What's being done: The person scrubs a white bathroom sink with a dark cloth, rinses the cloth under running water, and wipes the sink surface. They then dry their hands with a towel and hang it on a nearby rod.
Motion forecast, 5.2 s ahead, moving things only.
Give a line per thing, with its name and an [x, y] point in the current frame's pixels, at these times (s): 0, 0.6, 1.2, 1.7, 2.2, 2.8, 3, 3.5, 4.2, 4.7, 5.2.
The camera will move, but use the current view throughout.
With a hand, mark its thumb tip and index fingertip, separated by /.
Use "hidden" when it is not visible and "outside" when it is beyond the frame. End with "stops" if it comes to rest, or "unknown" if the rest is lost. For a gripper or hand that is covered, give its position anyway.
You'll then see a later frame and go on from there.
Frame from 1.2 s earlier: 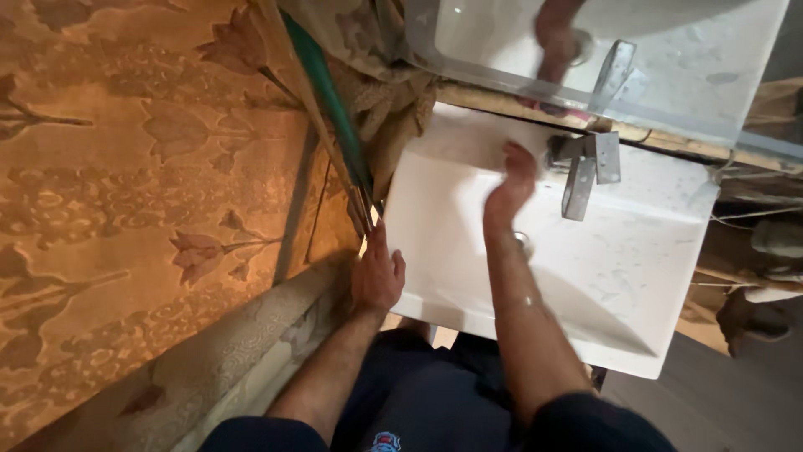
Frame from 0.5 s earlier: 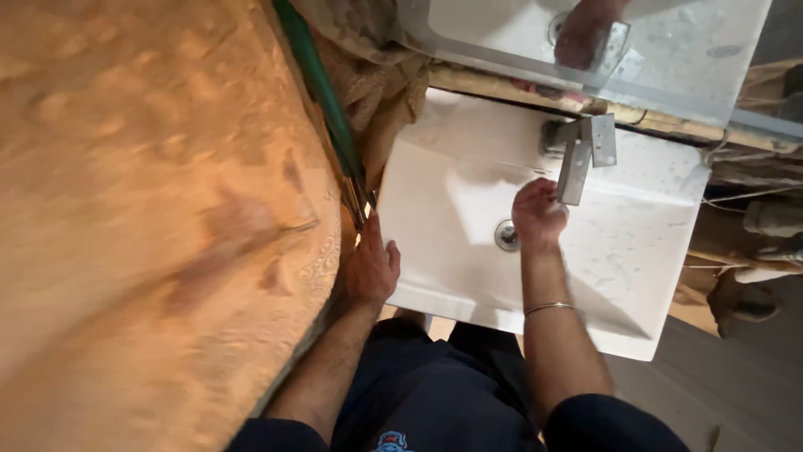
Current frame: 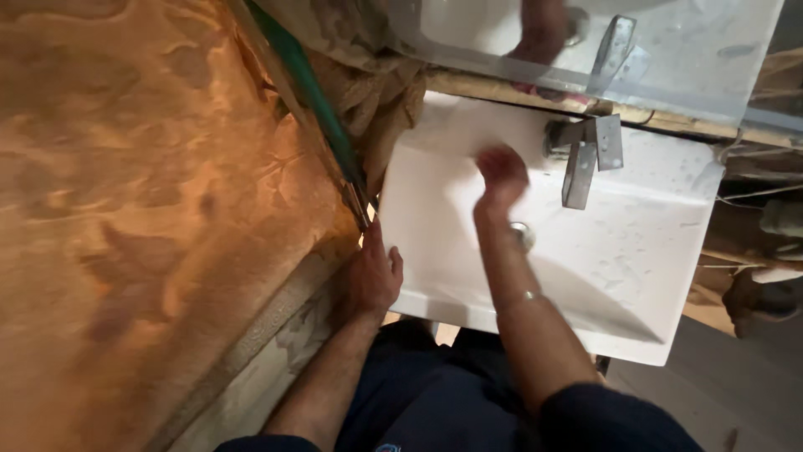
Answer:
bunched beige-brown fabric: [388, 103] [388, 103] [367, 84] [366, 80] [383, 112] stops
left hand: [396, 249]/[374, 217] [395, 249]/[373, 217] [392, 105]/[388, 92] [390, 87]/[388, 88] [401, 227]/[392, 203] [399, 240]/[377, 210] stops
right hand: [512, 161]/[502, 150] [453, 189]/[444, 180] [522, 184]/[519, 179] [493, 158]/[482, 158] [555, 223]/[557, 215] [408, 135]/[421, 110] [402, 173]/[400, 139] [558, 197]/[560, 196] [471, 134]/[500, 101] [475, 226]/[463, 208] [555, 198]/[553, 193]

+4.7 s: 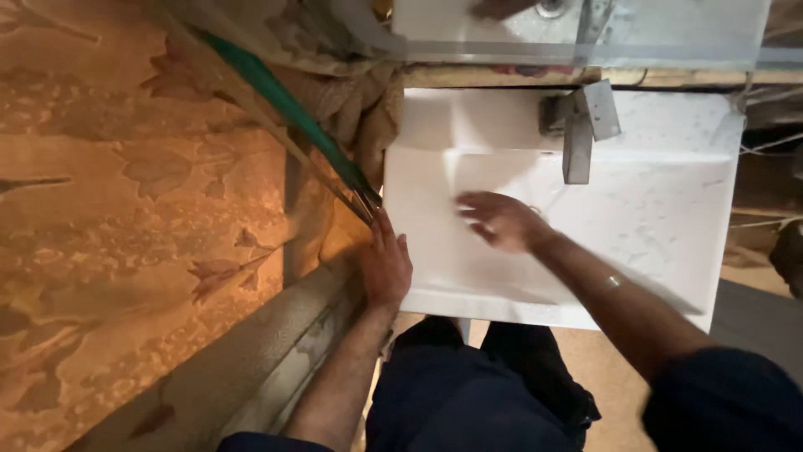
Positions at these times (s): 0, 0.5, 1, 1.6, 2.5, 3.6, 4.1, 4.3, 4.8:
left hand: [407, 239]/[380, 211] [408, 238]/[382, 211] [409, 239]/[384, 212] [367, 269]/[377, 259] [374, 268]/[382, 270] [399, 255]/[385, 259] [403, 255]/[389, 257] [408, 255]/[396, 257] [404, 252]/[388, 256]
right hand: [478, 218]/[464, 201] [560, 178]/[556, 173] [517, 299]/[517, 290] [567, 166]/[564, 162] [503, 320]/[504, 289] [497, 247]/[497, 260] [636, 313]/[631, 301] [663, 306]/[657, 295] [547, 184]/[550, 189]

